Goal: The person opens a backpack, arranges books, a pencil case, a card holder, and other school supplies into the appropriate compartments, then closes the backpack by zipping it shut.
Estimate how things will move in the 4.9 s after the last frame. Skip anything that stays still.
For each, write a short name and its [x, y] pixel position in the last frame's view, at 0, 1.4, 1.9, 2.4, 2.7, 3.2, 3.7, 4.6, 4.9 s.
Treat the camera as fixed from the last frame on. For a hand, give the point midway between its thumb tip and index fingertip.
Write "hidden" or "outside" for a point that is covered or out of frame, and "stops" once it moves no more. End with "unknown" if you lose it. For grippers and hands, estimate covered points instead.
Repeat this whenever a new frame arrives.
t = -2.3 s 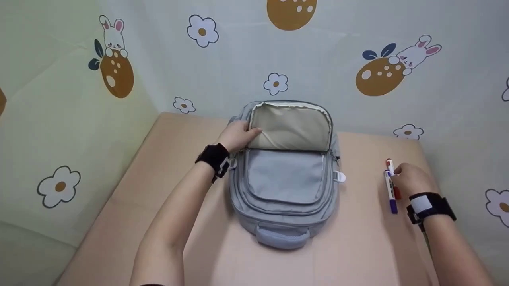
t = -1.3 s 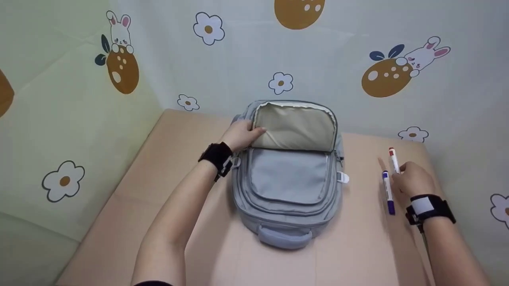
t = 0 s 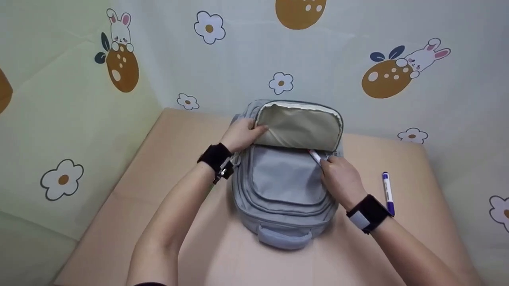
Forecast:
blue-capped white marker: [388, 193] [388, 193] [388, 193] [388, 192] [387, 190] [382, 165] [334, 165] [302, 157] [303, 159]
right hand: [320, 168] [348, 159] [384, 179] [387, 203] [386, 203] [381, 179] [335, 177] [300, 164] [296, 160]

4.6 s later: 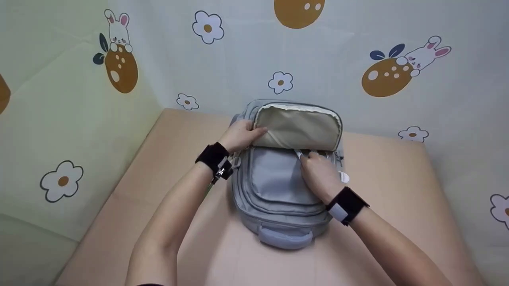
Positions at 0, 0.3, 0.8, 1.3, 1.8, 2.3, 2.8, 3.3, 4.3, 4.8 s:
left hand: [256, 134] [255, 135] [255, 136] [254, 138] [263, 152] [262, 162] [260, 183] [259, 195] [255, 179] [242, 156]
right hand: [300, 164] [296, 159] [317, 148] [332, 133] [336, 147] [334, 163] [331, 190] [324, 198] [318, 199] [284, 193]

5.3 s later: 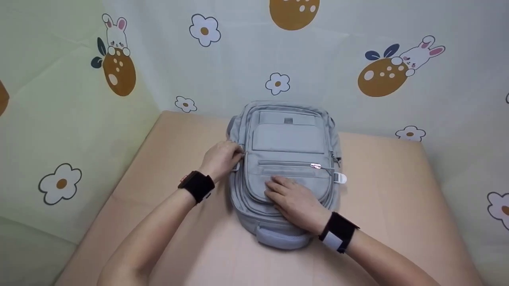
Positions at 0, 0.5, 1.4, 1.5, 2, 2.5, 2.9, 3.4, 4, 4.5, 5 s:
left hand: [239, 157] [238, 164] [237, 175] [237, 175] [236, 176] [239, 188] [242, 197] [241, 196] [240, 199] [259, 209] [263, 211]
right hand: [266, 201] [265, 201] [287, 203] [295, 202] [306, 203] [308, 204] [308, 205] [321, 202] stops

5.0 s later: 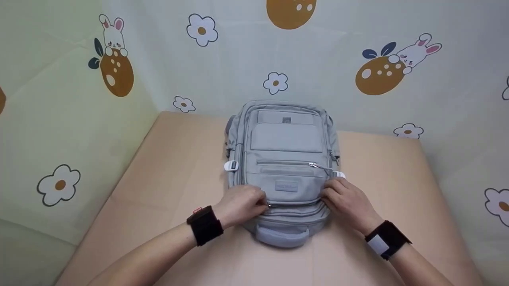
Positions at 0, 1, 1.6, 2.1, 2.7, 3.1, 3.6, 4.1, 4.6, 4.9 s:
left hand: [262, 210] [280, 211] [290, 214] [256, 200] [257, 199] [256, 199] [256, 199] [257, 199] [285, 201] [300, 198]
right hand: [320, 198] [322, 190] [322, 190] [322, 190] [308, 209] [296, 216] [309, 211] [331, 198] stops

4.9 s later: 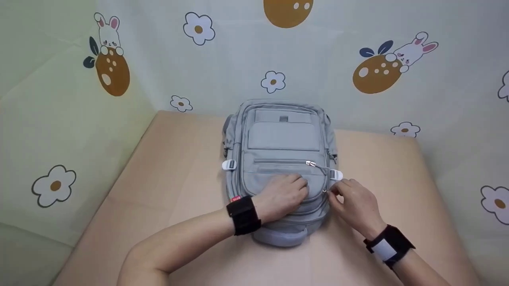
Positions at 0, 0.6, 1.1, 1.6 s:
right hand: [328, 196] [330, 190] [331, 171] [328, 157]

